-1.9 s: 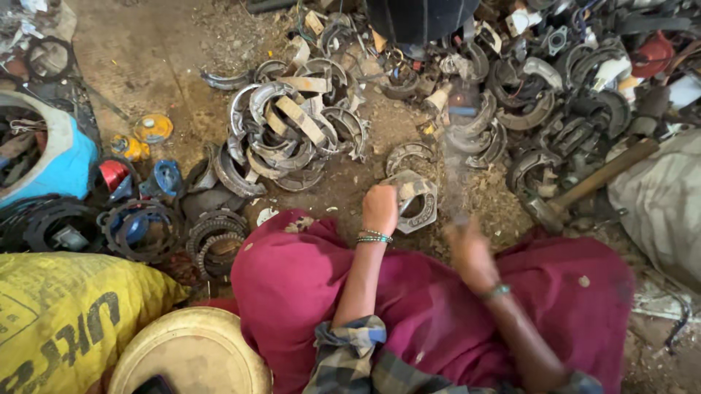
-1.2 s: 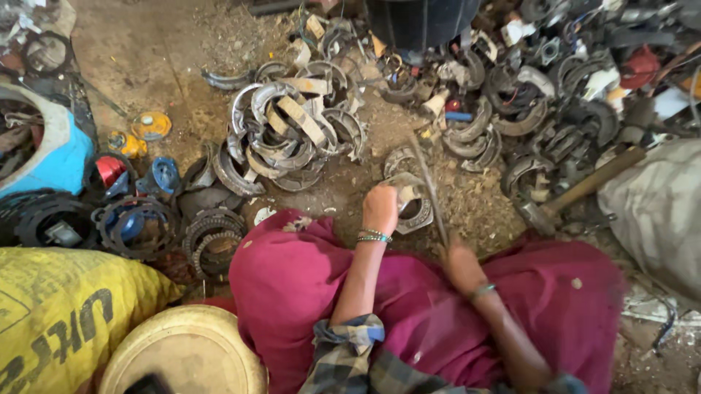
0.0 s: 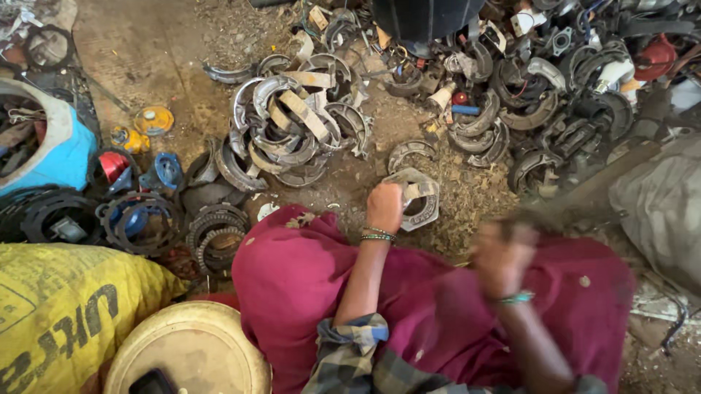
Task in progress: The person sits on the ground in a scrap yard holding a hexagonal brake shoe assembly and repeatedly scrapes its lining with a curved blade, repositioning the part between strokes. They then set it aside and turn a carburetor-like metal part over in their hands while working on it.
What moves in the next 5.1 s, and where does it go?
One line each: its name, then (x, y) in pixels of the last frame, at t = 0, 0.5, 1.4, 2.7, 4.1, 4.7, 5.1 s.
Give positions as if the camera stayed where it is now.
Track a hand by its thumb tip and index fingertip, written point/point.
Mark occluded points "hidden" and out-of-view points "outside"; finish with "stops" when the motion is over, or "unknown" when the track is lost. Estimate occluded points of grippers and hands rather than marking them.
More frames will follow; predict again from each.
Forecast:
curved metal blade: (592, 192) (622, 217) (446, 199) (435, 201) (439, 200) (453, 187) (607, 193)
right hand: (493, 225)/(498, 220) (520, 230)/(528, 222) (451, 235)/(462, 224) (445, 249)/(454, 244) (446, 253)/(457, 242) (452, 245)/(460, 242) (514, 238)/(516, 230)

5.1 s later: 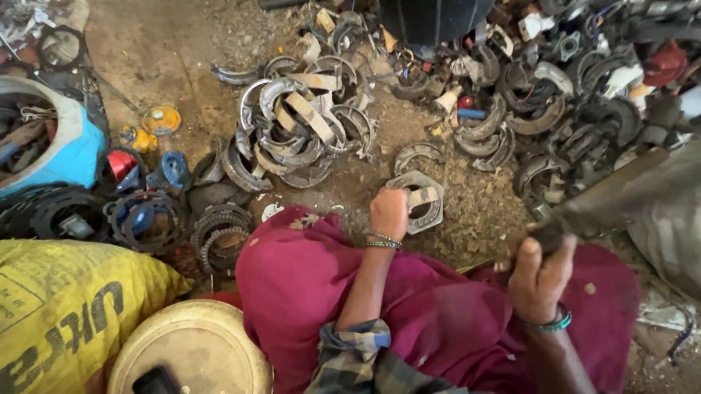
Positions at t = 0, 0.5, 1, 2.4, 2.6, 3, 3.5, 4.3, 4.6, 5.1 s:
curved metal blade: (613, 199) (494, 169) (449, 200) (439, 195) (433, 191) (428, 191) (421, 191) (427, 205) (428, 205) (410, 194)
brake shoe with tan lining: (417, 197) (415, 196) (415, 195) (396, 190) (390, 187) (385, 184) (366, 163) (369, 181) (363, 184) (372, 183)
left hand: (406, 198)/(406, 200) (401, 195)/(403, 198) (402, 194)/(402, 197) (394, 204)/(382, 191) (391, 203)/(378, 181) (385, 198)/(370, 180) (365, 170)/(362, 172) (356, 163)/(347, 182) (350, 164)/(340, 186) (356, 167)/(349, 187)
right hand: (518, 243)/(520, 235) (481, 244)/(486, 250) (456, 255)/(464, 247) (433, 244)/(440, 252) (426, 240)/(432, 251) (418, 234)/(424, 250) (411, 239)/(418, 245) (420, 260)/(428, 256) (420, 259)/(429, 258) (418, 265)/(431, 253)

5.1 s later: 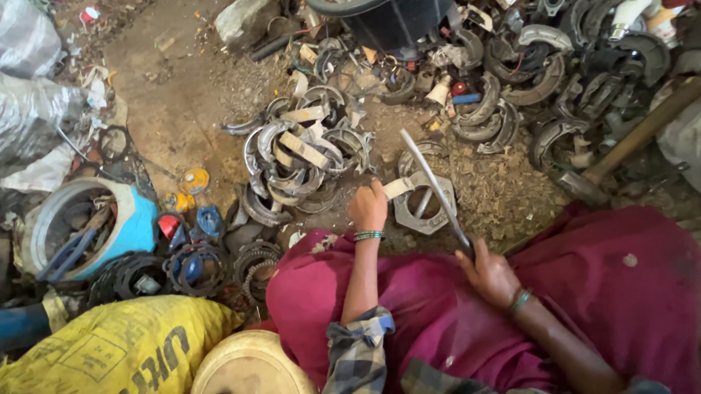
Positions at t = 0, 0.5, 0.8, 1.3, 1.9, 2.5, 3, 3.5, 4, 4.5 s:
curved metal blade: (436, 189) (451, 186) (435, 202) (416, 194) (428, 194) (420, 183) (414, 176) (420, 156) (492, 129) (594, 166)
left hand: (376, 176)/(374, 196) (383, 173)/(384, 196) (377, 171)/(378, 195) (375, 171)/(377, 193) (383, 168)/(381, 193) (386, 169)/(384, 194) (389, 169)/(386, 194) stops
right hand: (461, 259)/(472, 245) (465, 263)/(475, 244) (453, 253)/(462, 237) (446, 253)/(457, 243) (446, 243)/(456, 236) (436, 234)/(447, 223) (429, 230)/(439, 218) (440, 227)/(450, 217) (459, 228)/(471, 216) (470, 236)/(472, 232)

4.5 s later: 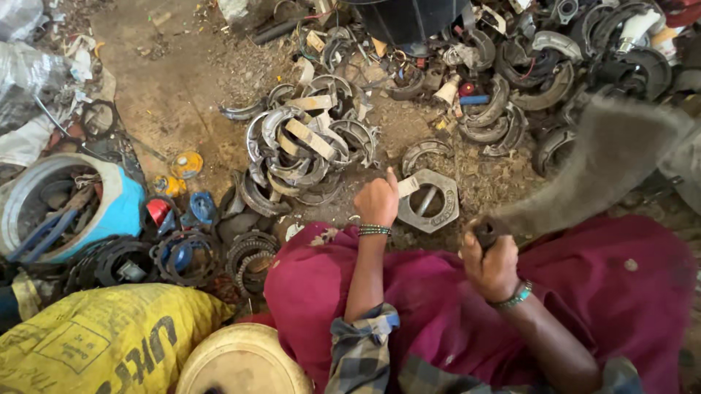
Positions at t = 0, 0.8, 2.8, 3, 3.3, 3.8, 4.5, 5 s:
curved metal blade: (592, 175) (416, 188) hidden (407, 179) (416, 196) (511, 164) (475, 154) (557, 145)
brake shoe with tan lining: (404, 187) (400, 188) (399, 181) (388, 178) (388, 185) (411, 180) stops
left hand: (392, 166)/(386, 192) (393, 162)/(386, 189) (400, 149)/(379, 166) (383, 146)/(366, 176) (374, 163)/(368, 198) (390, 163)/(389, 187) (392, 164)/(390, 185) (395, 164)/(392, 186)
right hand: (466, 238)/(468, 233) (433, 242)/(446, 231) unknown

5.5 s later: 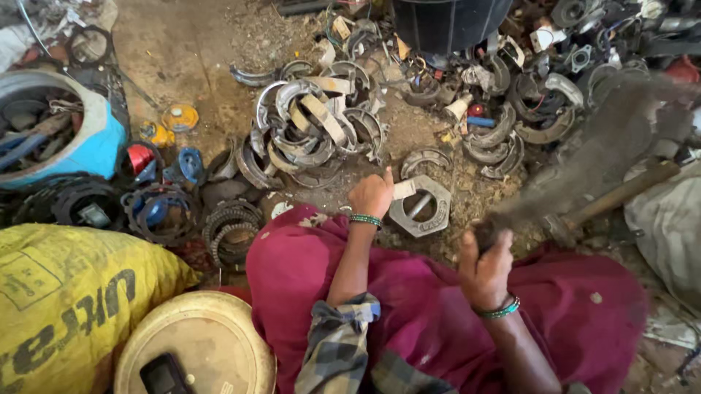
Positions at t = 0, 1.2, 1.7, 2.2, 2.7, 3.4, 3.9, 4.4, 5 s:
curved metal blade: (575, 164) (605, 221) (598, 195) (484, 131) (456, 165) (495, 139) (454, 154) (418, 167) (456, 169)
right hand: (465, 238)/(476, 230) (462, 227)/(465, 229) (465, 230)/(474, 221) (451, 229)/(463, 223) (445, 229)/(458, 232) (451, 231)/(460, 228) (439, 237)/(450, 232) (425, 235)/(438, 228) (444, 234)/(455, 236)

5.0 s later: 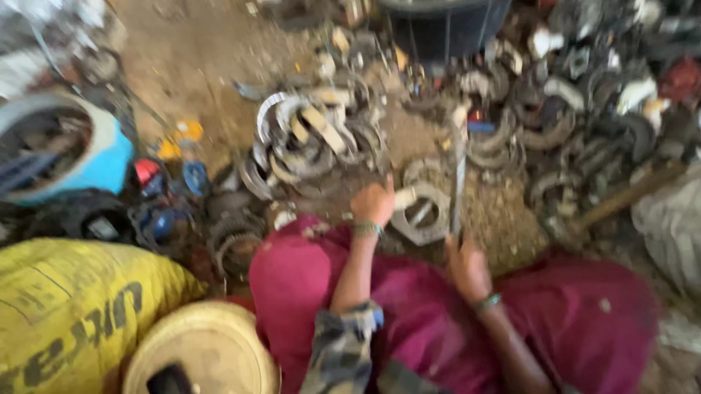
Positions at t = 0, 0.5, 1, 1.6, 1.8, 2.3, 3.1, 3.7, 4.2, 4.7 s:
curved metal blade: (459, 175) (431, 196) (412, 185) (483, 177) (482, 177) (488, 180) (488, 161) (474, 150) (444, 158) (444, 158)
brake shoe with tan lining: (402, 198) (399, 200) (392, 204) (409, 174) (366, 110) (327, 96) stops
left hand: (388, 176)/(380, 199) (385, 178)/(377, 199) (387, 182)/(378, 201) (401, 160)/(398, 189) (374, 128)/(369, 131) (385, 157)/(355, 135) (412, 197)/(399, 175) (414, 190)/(403, 169) (423, 190)/(412, 170) (428, 191)/(417, 171)
right hand: (449, 240)/(460, 243) (430, 246)/(441, 244) (420, 250)/(430, 240) (472, 229)/(495, 228) (472, 229)/(497, 224) (457, 232)/(485, 218) (447, 247)/(466, 231) (450, 254)/(466, 236) (471, 166)/(487, 136) (509, 104)/(510, 93)

